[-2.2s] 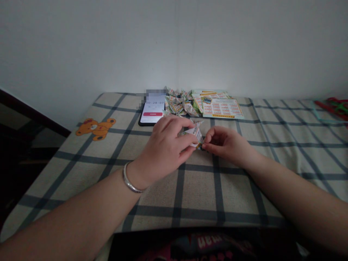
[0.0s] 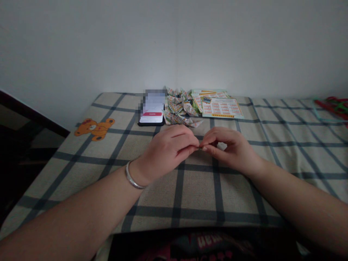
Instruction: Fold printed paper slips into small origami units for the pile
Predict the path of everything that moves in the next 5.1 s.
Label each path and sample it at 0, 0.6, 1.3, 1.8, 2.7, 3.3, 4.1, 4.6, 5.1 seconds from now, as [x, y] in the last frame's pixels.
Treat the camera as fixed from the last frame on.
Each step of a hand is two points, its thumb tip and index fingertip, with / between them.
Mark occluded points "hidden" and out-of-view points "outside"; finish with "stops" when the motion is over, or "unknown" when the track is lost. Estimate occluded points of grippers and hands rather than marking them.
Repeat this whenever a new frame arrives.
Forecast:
left hand: [196, 146]/[197, 148] [197, 148]/[199, 149] [196, 144]/[199, 146] [196, 145]/[197, 148] [196, 147]/[198, 151] [192, 148]/[195, 154] [191, 147]/[193, 149] [194, 144]/[196, 146] [195, 148]/[192, 152]

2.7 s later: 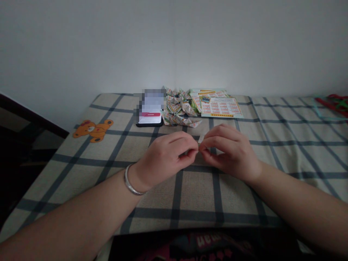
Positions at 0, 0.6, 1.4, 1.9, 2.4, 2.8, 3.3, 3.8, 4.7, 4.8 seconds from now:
folded printed paper slip: [199, 144] [198, 144] [196, 149] [199, 148] [198, 150] [199, 148] [199, 141] [195, 136] [196, 145] [197, 145]
left hand: [193, 149]/[196, 152] [190, 150]/[193, 155] [189, 148]/[191, 150] [192, 146]/[194, 148] [193, 149]/[190, 154] [192, 148]/[186, 150] [187, 143]/[183, 143] [183, 139]/[180, 140] [191, 146]/[192, 147] [192, 146]/[193, 147]
right hand: [202, 151]/[200, 150] [200, 152]/[202, 154] [201, 152]/[201, 150] [204, 150]/[203, 151] [204, 154]/[202, 155] [205, 150]/[206, 148] [206, 142]/[204, 142] [207, 138]/[207, 138] [202, 148]/[203, 147] [203, 150]/[202, 149]

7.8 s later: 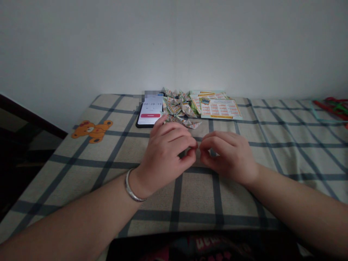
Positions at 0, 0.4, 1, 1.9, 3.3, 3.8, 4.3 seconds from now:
folded printed paper slip: [197, 146] [197, 146] [197, 135] [194, 141] [196, 140] stops
left hand: [191, 146]/[194, 149] [188, 144]/[191, 149] [187, 137]/[192, 136] [188, 137]/[190, 134] [195, 149]/[195, 133] stops
right hand: [204, 150]/[204, 151] [204, 149]/[204, 151] [212, 139]/[213, 141] [201, 141]/[202, 143] [200, 145]/[204, 144] [200, 147]/[204, 145] [201, 142]/[203, 139]

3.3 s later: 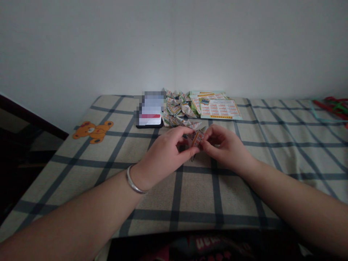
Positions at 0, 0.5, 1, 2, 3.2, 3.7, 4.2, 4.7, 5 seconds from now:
folded printed paper slip: [196, 140] [196, 139] [196, 139] [198, 143] [193, 149] [194, 152] [195, 151] [194, 151] [192, 150]
left hand: [195, 149]/[195, 133] [192, 149]/[196, 132] [194, 147]/[195, 131] [191, 146]/[198, 134] [189, 148]/[195, 141] [189, 151]/[194, 146] [189, 154]/[192, 150] [189, 154]/[190, 153] [188, 151]/[190, 149]
right hand: [200, 145]/[204, 144] [199, 147]/[204, 145] [201, 142]/[202, 139] [202, 143]/[204, 141] [203, 152]/[200, 153] [201, 153]/[199, 155] [206, 153]/[202, 156] [204, 156]/[198, 159] [201, 156]/[197, 156]

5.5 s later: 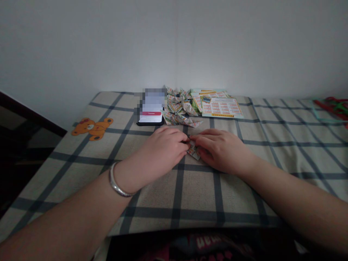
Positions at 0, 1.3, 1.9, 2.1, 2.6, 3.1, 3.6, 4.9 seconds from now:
left hand: [187, 152]/[189, 150] [185, 158]/[195, 151] [178, 156]/[195, 156] [177, 154]/[190, 158] [186, 151]/[186, 150] [190, 154]/[188, 150] [190, 152]/[188, 148] [191, 154]/[188, 146]
right hand: [199, 150]/[193, 144] [203, 146]/[197, 142] [203, 151]/[201, 150] [202, 157]/[198, 149] [200, 156]/[197, 151] [200, 153]/[199, 150] [200, 150]/[199, 150] [199, 148]/[198, 149]

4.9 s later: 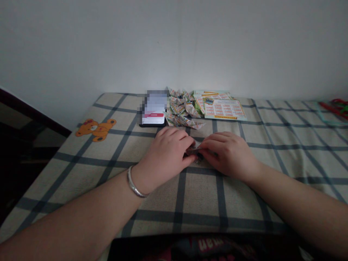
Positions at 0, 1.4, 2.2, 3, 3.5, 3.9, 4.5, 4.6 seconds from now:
folded printed paper slip: [195, 151] [198, 153] [201, 153] [204, 156] [200, 156] stops
left hand: [194, 156]/[191, 148] [189, 154]/[185, 153] [195, 155]/[192, 155] [197, 159]/[194, 158] [197, 154]/[192, 156] stops
right hand: [202, 151]/[201, 151] [208, 152]/[210, 154] [208, 151]/[208, 153] [210, 149]/[208, 152] [207, 152]/[208, 155] [211, 154]/[211, 157] stops

